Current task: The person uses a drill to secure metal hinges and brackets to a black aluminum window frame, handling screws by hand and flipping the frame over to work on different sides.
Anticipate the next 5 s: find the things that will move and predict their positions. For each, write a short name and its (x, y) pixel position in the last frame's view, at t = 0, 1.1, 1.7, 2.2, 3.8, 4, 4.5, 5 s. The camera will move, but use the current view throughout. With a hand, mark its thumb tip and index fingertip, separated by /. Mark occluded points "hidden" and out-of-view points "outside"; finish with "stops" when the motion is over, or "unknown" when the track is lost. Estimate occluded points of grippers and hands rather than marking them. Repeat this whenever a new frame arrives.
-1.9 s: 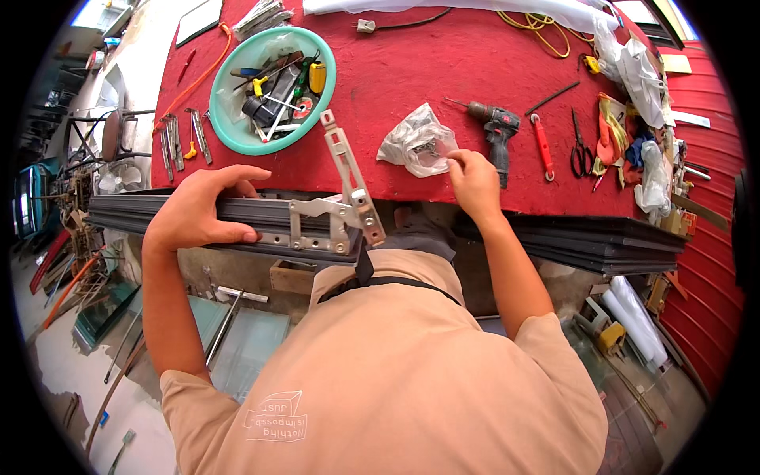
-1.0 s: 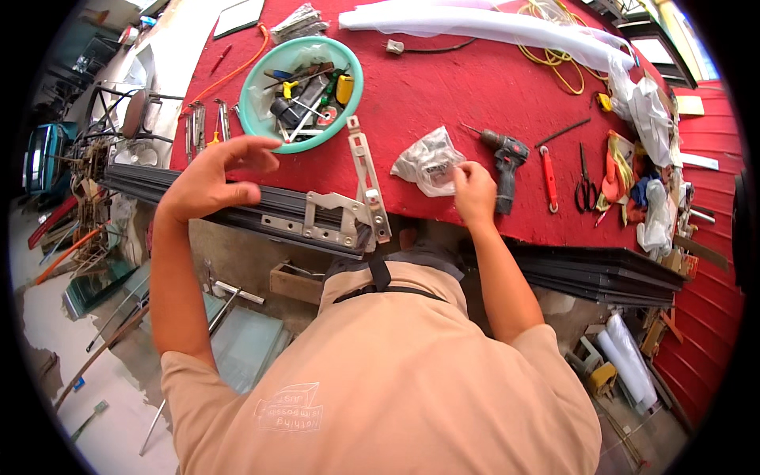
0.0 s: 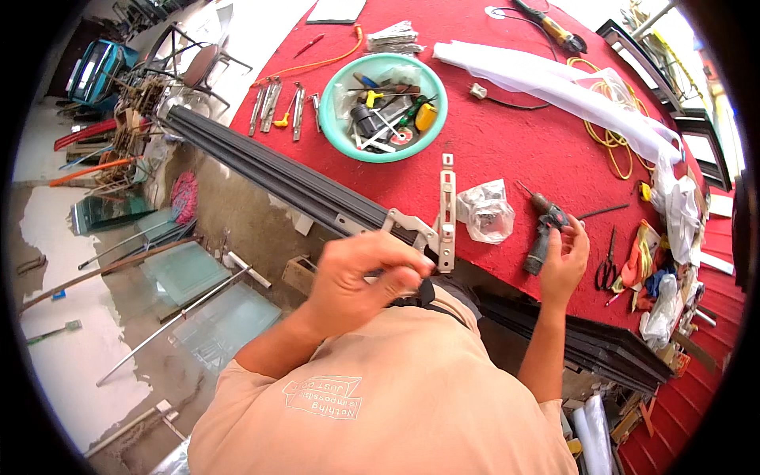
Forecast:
cordless drill: (552, 218) (636, 254) (543, 289) (530, 294) (519, 307) (514, 310) (513, 316) (511, 319)
small silver screw: hidden (346, 199) (363, 222) (361, 229) hidden hidden hidden hidden
left hand: (418, 274)/(421, 265) (353, 206)/(354, 184) (363, 227)/(357, 216) (366, 234)/(361, 220) (378, 247)/(405, 246) stops
right hand: (557, 232)/(569, 220) (619, 270)/(608, 241) (497, 313)/(509, 288) (479, 320)/(483, 296) (500, 337)/(513, 286) (499, 332)/(509, 291) (501, 336)/(514, 289) (498, 338)/(513, 291)

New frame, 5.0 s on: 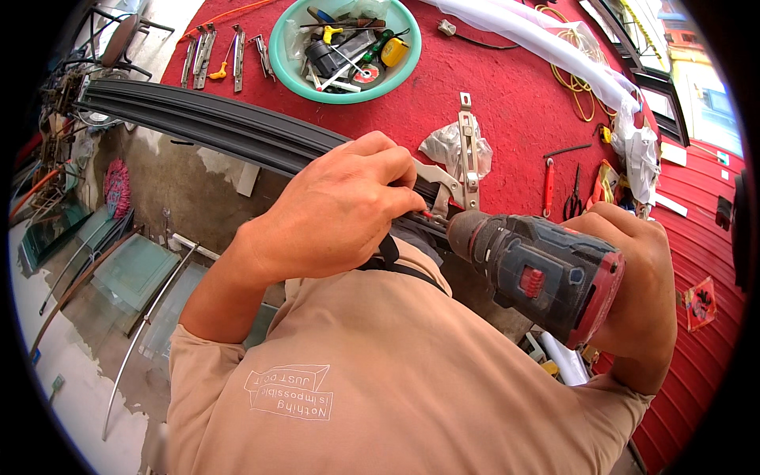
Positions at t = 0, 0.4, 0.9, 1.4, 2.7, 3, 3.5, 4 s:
cordless drill: (540, 268) (542, 269) (543, 271) (544, 279) (552, 308) (555, 306) (556, 300) (559, 296)
left hand: (390, 212)/(415, 202) (391, 213)/(414, 203) (391, 212)/(415, 204) (377, 219)/(415, 160) (363, 189)/(383, 155) (353, 212)/(388, 155) (366, 191)/(383, 158) (366, 193)/(384, 159)
right hand: (550, 294)/(562, 247) (550, 293)/(562, 245) (551, 291)/(562, 246) (554, 292)/(565, 252) (566, 291)/(582, 251) (569, 284)/(581, 242) (568, 275)/(580, 233) (572, 262)/(582, 225)

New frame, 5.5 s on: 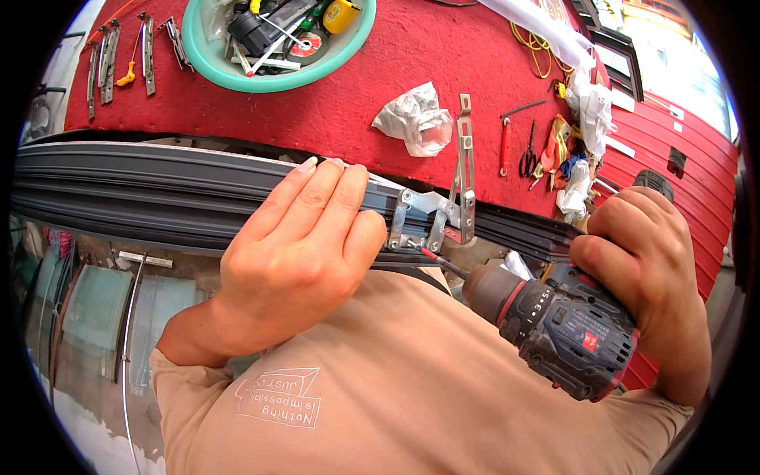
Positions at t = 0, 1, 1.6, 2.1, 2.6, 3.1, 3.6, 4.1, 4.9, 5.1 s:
cordless drill: (563, 330) (564, 332) (557, 313) (490, 263) (577, 323) (558, 326) (519, 277) (526, 237) (540, 272) (540, 256)
black window frame with metal hinge: (214, 198) (216, 198) (216, 196) (162, 189) (300, 213) (304, 223) (64, 212) (201, 209) (194, 202) (219, 210)
left hand: (335, 232)/(342, 231) (342, 227)/(342, 229) (350, 234)/(341, 223) (306, 233)/(298, 192) (314, 251)/(309, 188) (305, 249)/(310, 195) (304, 250)/(294, 193) (353, 239)/(321, 227) (349, 247)/(339, 223) (382, 263)/(392, 224)
right hand: (580, 288)/(593, 258) (583, 282)/(594, 255) (580, 273)/(587, 241) (571, 243)/(577, 211) (566, 208)/(572, 183) (555, 210)/(561, 190) (553, 210)/(557, 191) (564, 221)/(569, 205) (549, 262)/(553, 238) (551, 263)/(554, 235)

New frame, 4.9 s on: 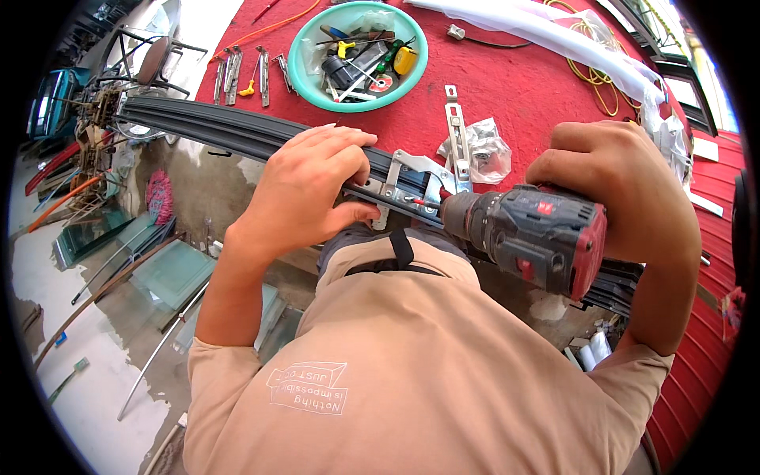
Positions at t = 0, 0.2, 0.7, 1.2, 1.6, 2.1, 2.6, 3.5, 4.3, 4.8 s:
cordless drill: (534, 234) (528, 212) (506, 241) (505, 160) (506, 160) (471, 156) (462, 176) (472, 178) (475, 179) (462, 176)
black window frame with metal hinge: (267, 137) (277, 139) (281, 141) (282, 141) (276, 138) (263, 137) (248, 133) stops
left hand: (370, 208)/(356, 176) (391, 222)/(395, 182) (395, 216)/(404, 195) (393, 223)/(398, 195) (373, 217)/(386, 181) (363, 211)/(372, 182) (333, 202)/(337, 168) (330, 198)/(335, 175) stops
right hand: (548, 227)/(537, 187) (550, 228)/(537, 184) (543, 203)/(533, 166) (541, 176)/(534, 138) (536, 177)/(531, 131) (503, 177)/(501, 129) (488, 184)/(482, 121) (494, 185)/(483, 125) (493, 179)/(482, 119) (461, 189)/(465, 117)

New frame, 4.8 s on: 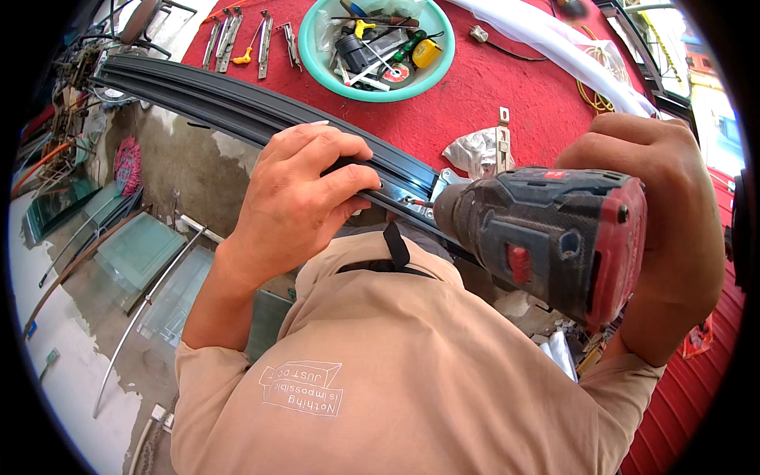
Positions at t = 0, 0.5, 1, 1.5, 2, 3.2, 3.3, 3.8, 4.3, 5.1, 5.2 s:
cordless drill: (549, 237) (549, 238) (552, 235) (539, 263) (560, 260) (533, 292) (534, 290) (542, 265) (536, 261) (520, 216) (521, 221)
black window frame with metal hinge: (255, 114) (256, 115) (257, 115) (251, 117) (239, 109) (262, 102) (265, 102) (262, 104) (263, 108) (268, 118) (269, 117)
left hand: (356, 205)/(370, 182) (357, 207)/(369, 183) (356, 207)/(370, 184) (368, 206)/(378, 189) (375, 204)/(390, 196) (369, 209)/(385, 199) (368, 210)/(386, 201) (367, 211)/(385, 199) (367, 204)/(384, 199) (365, 198)/(368, 186) (365, 198)/(366, 185)
right hand: (546, 250)/(560, 178) (539, 248)/(561, 175) (567, 235)/(574, 172) (563, 242)/(578, 189) (579, 223)/(589, 165) (569, 224)/(568, 170) (569, 224)/(568, 171) (564, 211)/(566, 162) (561, 213)/(561, 162) (579, 126)/(574, 83) (576, 130)/(571, 86)

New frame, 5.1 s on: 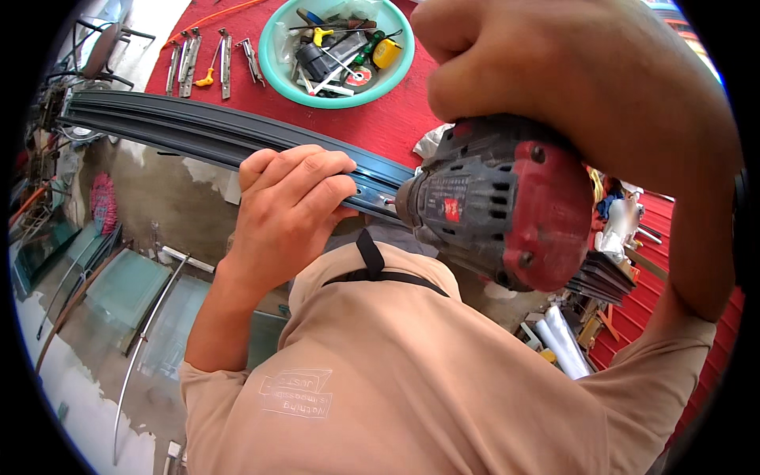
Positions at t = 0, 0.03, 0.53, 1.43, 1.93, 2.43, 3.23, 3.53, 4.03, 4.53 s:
cordless drill: (499, 204) (500, 208) (440, 67) (536, 182) (511, 171) stops
black window frame with metal hinge: (237, 140) (238, 139) (229, 127) (250, 151) (231, 147) (246, 161) stops
left hand: (343, 206)/(344, 194) (343, 206)/(343, 194) (329, 205)/(328, 185) (392, 237)/(424, 168) (382, 239)/(419, 156) (386, 249)/(478, 148) (455, 254)/(496, 157) (494, 252)/(502, 228) (439, 166)/(436, 161) (448, 167)/(447, 164)
right hand: (547, 109)/(537, 68) (544, 113)/(535, 71) (534, 82)/(532, 39) (518, 179)/(517, 173) (498, 166)/(493, 165) stops

